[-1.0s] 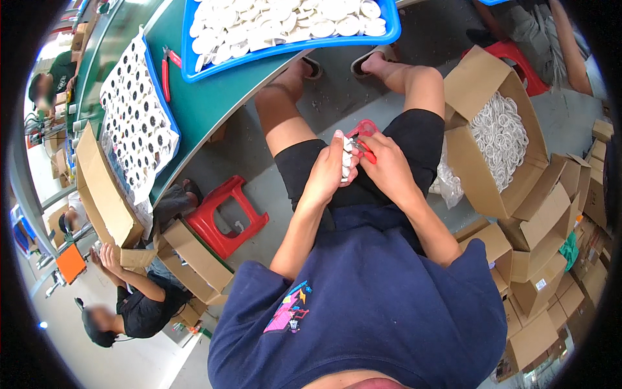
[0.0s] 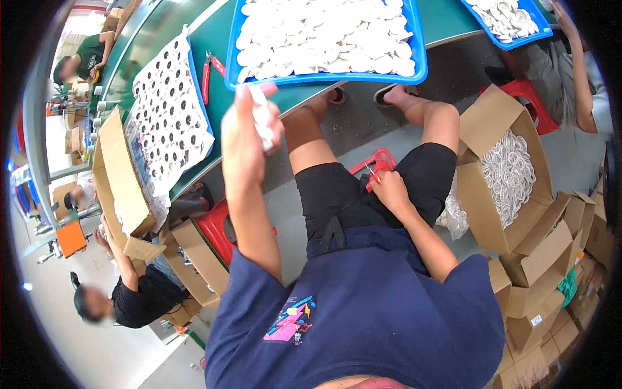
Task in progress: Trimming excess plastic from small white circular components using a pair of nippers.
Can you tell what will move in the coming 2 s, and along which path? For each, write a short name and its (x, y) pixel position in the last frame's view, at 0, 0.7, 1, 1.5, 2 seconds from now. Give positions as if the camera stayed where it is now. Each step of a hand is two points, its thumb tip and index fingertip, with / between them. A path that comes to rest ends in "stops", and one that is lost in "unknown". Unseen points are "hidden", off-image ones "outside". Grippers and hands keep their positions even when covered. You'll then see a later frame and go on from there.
bunch of white plastic discs: (261, 118) (353, 165) (356, 170) stops
left hand: (240, 88)/(274, 92) (339, 130)/(360, 143) (344, 137)/(359, 157) (347, 142)/(358, 158) (348, 147)/(357, 164)
right hand: (373, 179)/(378, 180) (376, 175)/(377, 151) (374, 180)/(374, 157) (371, 181)/(371, 162) (366, 185)/(368, 176)

